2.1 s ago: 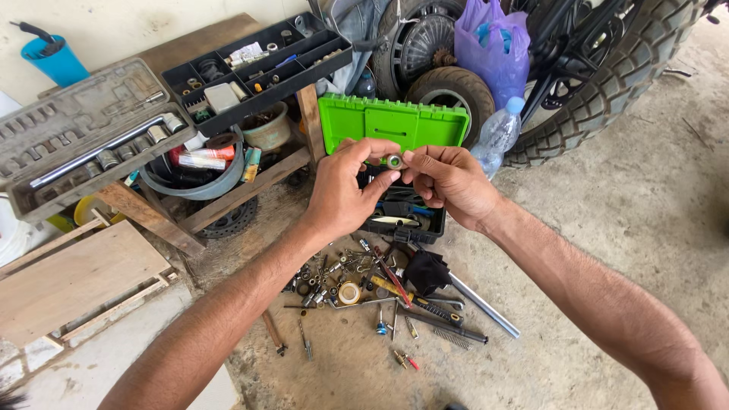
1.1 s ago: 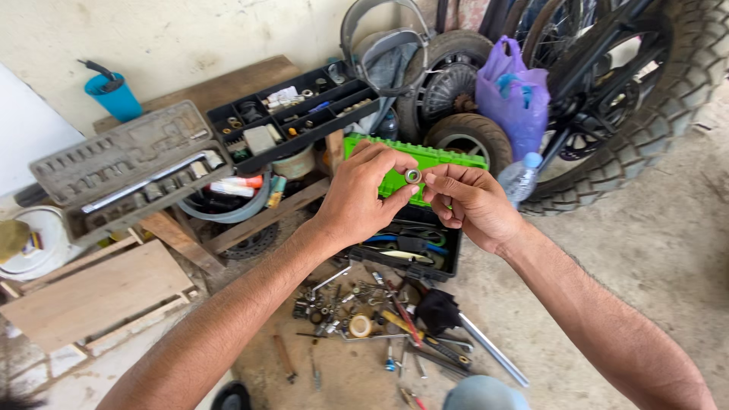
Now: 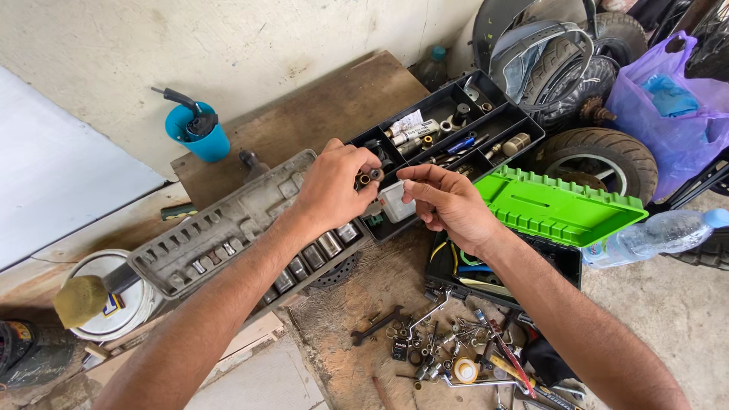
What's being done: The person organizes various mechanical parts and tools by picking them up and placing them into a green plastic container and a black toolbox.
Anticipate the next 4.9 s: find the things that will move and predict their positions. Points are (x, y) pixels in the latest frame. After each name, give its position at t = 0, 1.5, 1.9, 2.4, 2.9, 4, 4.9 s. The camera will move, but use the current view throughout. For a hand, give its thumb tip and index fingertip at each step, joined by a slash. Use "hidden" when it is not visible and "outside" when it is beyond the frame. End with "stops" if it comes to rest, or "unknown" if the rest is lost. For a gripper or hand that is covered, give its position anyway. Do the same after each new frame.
small round metal nut: (376, 174) (348, 154) stops
dark open-ended wrench: (377, 325) (377, 325) hidden hidden hidden (409, 289) (559, 332)
left hand: (371, 186)/(372, 170) (505, 213)/(507, 211) (559, 259)/(555, 248) (533, 284)/(528, 263) (422, 301)/(416, 293) (403, 296)/(398, 292) (536, 293)/(532, 282)
right hand: (410, 185)/(399, 176) (592, 201)/(575, 201) (628, 242)/(613, 240) (600, 272)/(586, 265) (493, 327)/(490, 316) (500, 329)/(499, 318) (560, 344)/(548, 336)

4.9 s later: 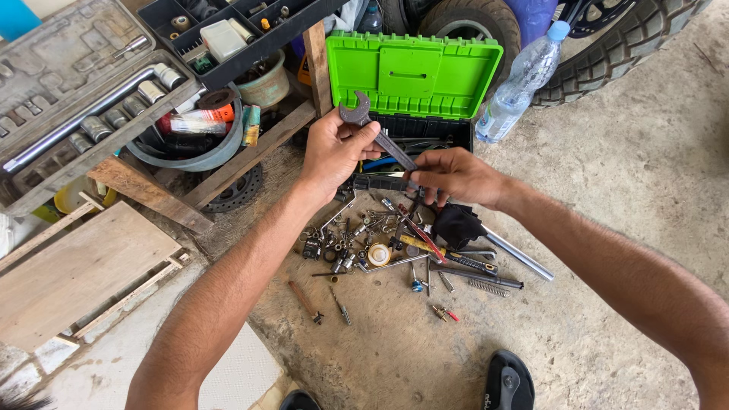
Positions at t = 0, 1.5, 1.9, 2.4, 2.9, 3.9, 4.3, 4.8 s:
dark open-ended wrench: (385, 142) (377, 149) (386, 142) (373, 163) (376, 121) (394, 162) (382, 132) (364, 112)
black cloth: (458, 225) (446, 231) (450, 102) (388, 113) (366, 148) (473, 79) (459, 70) (360, 143)
left hand: (375, 126)/(373, 120) (360, 146)/(383, 148) (359, 127)/(392, 133) (341, 119)/(377, 156) (332, 119)/(363, 158) (394, 178)/(396, 176) (354, 110)/(390, 112) (310, 101)/(373, 125)
right hand: (414, 179)/(409, 181) (441, 231)/(449, 215) (451, 108)/(466, 74) (408, 149)/(396, 104) (392, 175)/(364, 140) (488, 68)/(476, 44) (457, 78)/(456, 21) (391, 158)/(361, 112)

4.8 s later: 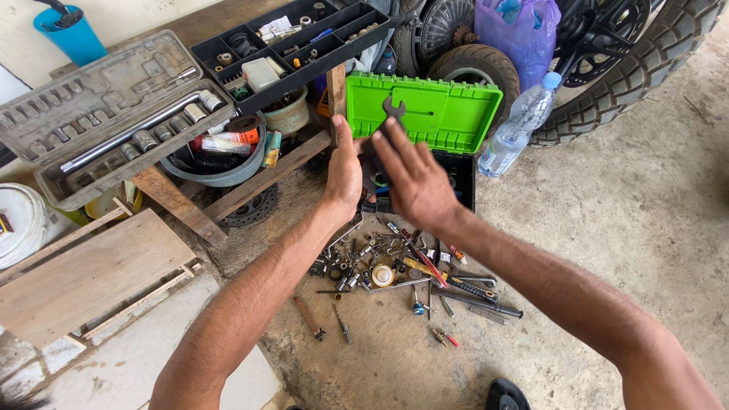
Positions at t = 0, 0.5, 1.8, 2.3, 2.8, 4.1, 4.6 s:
dark open-ended wrench: (383, 131) (380, 144) (370, 162) (383, 152) (371, 136) (398, 159) (388, 193)
black cloth: (376, 159) (388, 152) (386, 128) (443, 118) (466, 140) (369, 189) (432, 151)
left hand: (335, 123)/(386, 147) (334, 133)/(379, 149) (335, 127)/(387, 150) (355, 139)/(386, 148) (364, 159)/(374, 148) (337, 144)/(383, 168) (384, 178)/(384, 202)
right hand: (401, 175)/(378, 133) (413, 179)/(378, 154) (412, 160)/(381, 118) (450, 111)/(440, 88) (484, 129)/(468, 106) (388, 218)/(361, 188) (442, 167)/(431, 137)

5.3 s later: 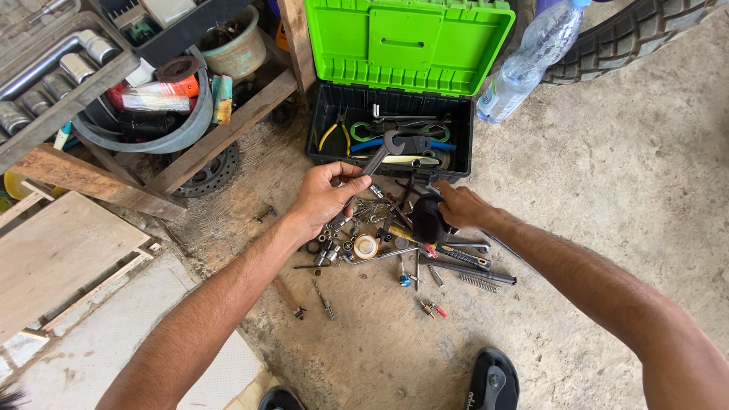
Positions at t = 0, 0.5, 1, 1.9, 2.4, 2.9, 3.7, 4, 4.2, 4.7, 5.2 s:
dark open-ended wrench: (370, 169) (391, 155) (402, 125) (426, 148) (409, 156) (400, 161) (404, 156) stops
left hand: (367, 181)/(366, 179) (377, 169)/(381, 157) (380, 134)/(370, 122) (394, 154)/(388, 147) (375, 152)/(370, 151) (374, 156)/(371, 156) (361, 155)/(353, 153) (353, 178)/(344, 171) (333, 199)/(323, 190) (299, 227)/(294, 213) (306, 253)/(294, 217)
right hand: (442, 207)/(437, 189) (429, 142)/(417, 128) (442, 115)/(435, 114) (464, 146)/(457, 144) (443, 154)/(441, 149) (433, 160)/(433, 154) (437, 154)/(437, 151) (421, 171)/(420, 166) (407, 187)/(405, 180) (373, 215)/(372, 208) (367, 219)/(368, 211)

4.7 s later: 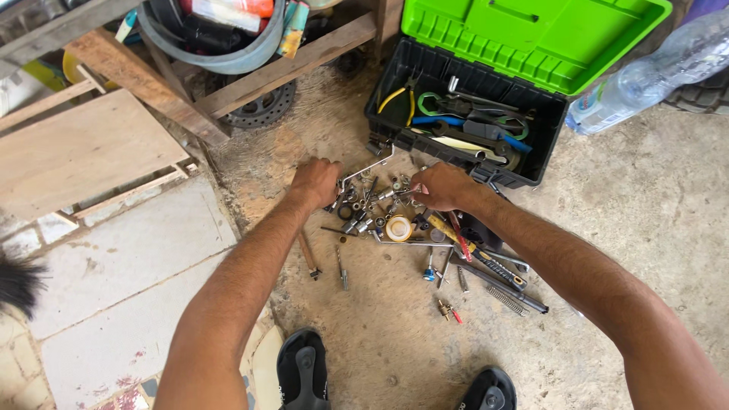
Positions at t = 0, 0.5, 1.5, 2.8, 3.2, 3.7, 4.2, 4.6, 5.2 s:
small black cardboard box: (330, 204) (334, 202) (492, 159) outside outside hidden hidden hidden hidden
left hand: (336, 192)/(334, 176) (336, 219)/(333, 180) (461, 166)/(495, 116) (580, 194)/(684, 79) (540, 185)/(630, 79) (598, 128)/outside (640, 61)/outside (615, 71)/outside (553, 80)/outside
right hand: (416, 200)/(416, 192) (409, 203)/(412, 194) (493, 149)/(492, 102) (634, 160)/(632, 96) (607, 167)/(612, 78) outside outside outside unknown

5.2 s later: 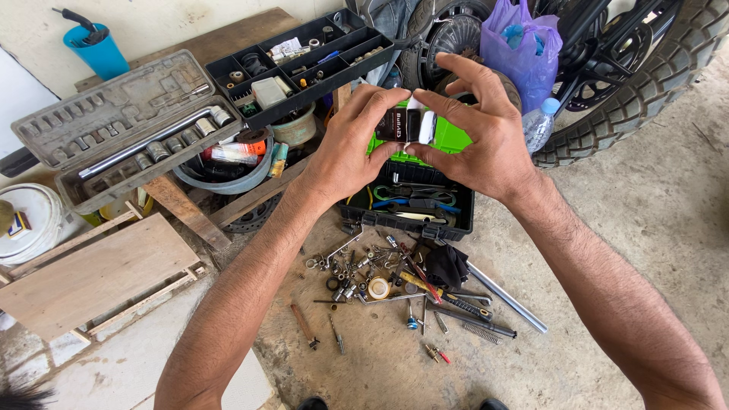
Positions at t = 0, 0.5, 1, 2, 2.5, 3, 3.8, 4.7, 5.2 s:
small black cardboard box: (395, 125) (404, 131) (397, 121) (377, 138) (366, 139) (361, 133) (367, 131) (385, 130) (392, 129)
small gray cube relay: hidden hidden hidden (401, 143) (422, 143) (428, 140) (454, 147) (420, 115) (410, 116)
left hand: (400, 148)/(407, 93) (418, 165)/(420, 105) (407, 147)/(408, 104) (381, 160)/(391, 124) (364, 159)/(369, 123) (363, 154)/(368, 115) (374, 151)/(373, 111) (394, 149)/(385, 110) (402, 146)/(393, 108)
right hand: (412, 150)/(416, 96) (416, 158)/(421, 111) (435, 129)/(432, 116) (410, 148)/(405, 141) (438, 129)/(421, 134) (443, 133)/(419, 119) (473, 166)/(442, 120) (427, 118)/(440, 96) (418, 129)/(428, 110)

